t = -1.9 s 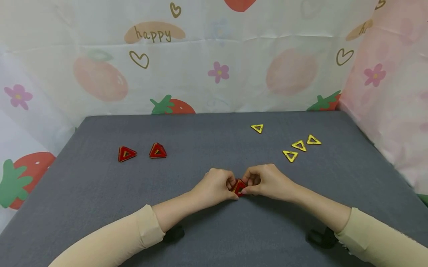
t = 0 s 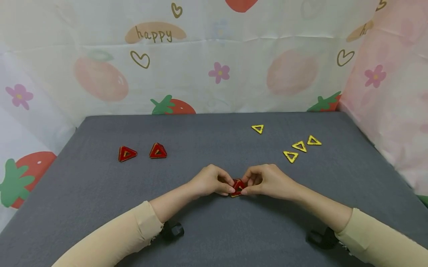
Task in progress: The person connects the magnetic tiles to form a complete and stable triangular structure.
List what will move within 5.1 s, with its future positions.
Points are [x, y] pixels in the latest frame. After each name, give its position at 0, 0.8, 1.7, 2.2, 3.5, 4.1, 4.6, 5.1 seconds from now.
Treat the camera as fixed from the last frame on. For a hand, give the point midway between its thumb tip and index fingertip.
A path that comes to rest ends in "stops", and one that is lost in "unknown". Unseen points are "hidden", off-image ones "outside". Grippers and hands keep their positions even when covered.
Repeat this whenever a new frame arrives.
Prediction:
red magnetic tile pyramid: [237, 188] [213, 176] [126, 171] [121, 176] stops
left hand: [231, 185] [205, 174] [125, 170] [119, 175] [121, 171] [120, 171] [119, 162] [145, 128]
right hand: [238, 186] [247, 186] [247, 186] [248, 186] [249, 184] [282, 152] [282, 155] [283, 155]

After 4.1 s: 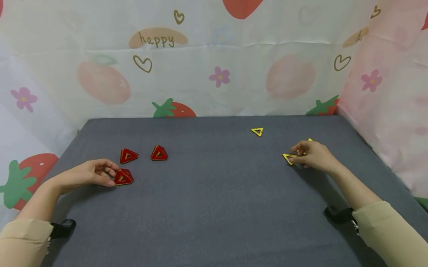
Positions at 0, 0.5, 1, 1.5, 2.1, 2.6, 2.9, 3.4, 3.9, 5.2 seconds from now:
yellow and red triangular tile: [289, 159] [289, 158] [289, 158] [289, 158] [289, 158] [290, 158] [289, 158] [290, 158] [290, 158] [251, 189]
left hand: [121, 173] [121, 164] [147, 130] [224, 126] [250, 126] [253, 130] [254, 132] [252, 137] [247, 136] [246, 137]
right hand: [281, 154] [281, 158] [282, 158] [281, 158] [281, 158] [281, 158] [282, 159] [282, 159] [282, 159] [249, 183]

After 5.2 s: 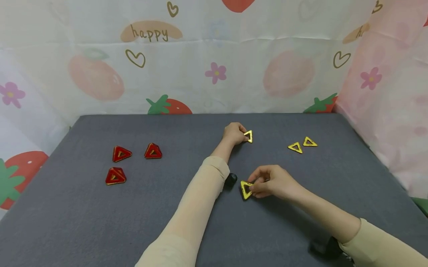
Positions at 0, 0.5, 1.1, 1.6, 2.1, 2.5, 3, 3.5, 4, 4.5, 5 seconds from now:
yellow and red triangular tile: [246, 189] [242, 196] stops
yellow and red triangular tile: [249, 136] [249, 136] [246, 136] [236, 138] [227, 141] [230, 168] [228, 190] [232, 197] [232, 194] stops
left hand: [243, 135] [242, 135] [239, 135] [231, 136] [223, 140] [225, 162] [223, 182] [229, 188] [229, 191] [230, 197] [230, 197]
right hand: [244, 182] [240, 189] [234, 190] [233, 193] stops

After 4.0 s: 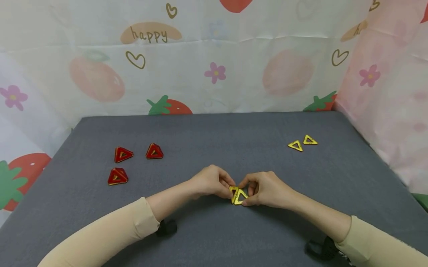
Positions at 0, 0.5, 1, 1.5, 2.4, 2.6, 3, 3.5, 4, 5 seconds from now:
yellow and red triangular tile: [296, 145] [296, 145] [296, 145] [296, 145] [295, 145] [294, 145] [295, 145] [295, 144] [291, 147] [256, 177]
right hand: [236, 194] [236, 193] [236, 192] [256, 163] [288, 141] [288, 142] [288, 143] [288, 143] [284, 143] [249, 173]

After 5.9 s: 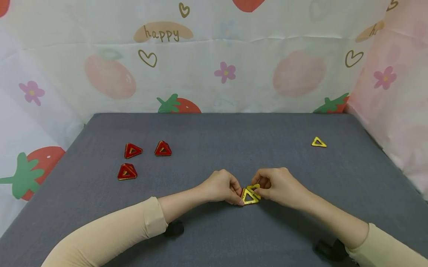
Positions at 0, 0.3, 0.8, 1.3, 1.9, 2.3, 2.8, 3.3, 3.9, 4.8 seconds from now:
right hand: [248, 186] [246, 188] [245, 191] [245, 192] [256, 172] [279, 146] [312, 131] [310, 138] [307, 140] [313, 138]

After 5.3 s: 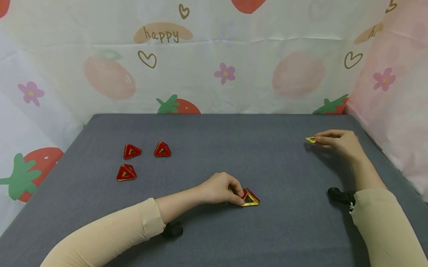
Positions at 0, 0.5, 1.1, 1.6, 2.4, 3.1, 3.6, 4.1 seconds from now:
yellow and red triangular tile: [312, 139] [295, 142] [271, 163] [257, 193] [249, 202] stops
right hand: [305, 137] [290, 142] [268, 162] [256, 191] [249, 202] [250, 200] [247, 198] [247, 198]

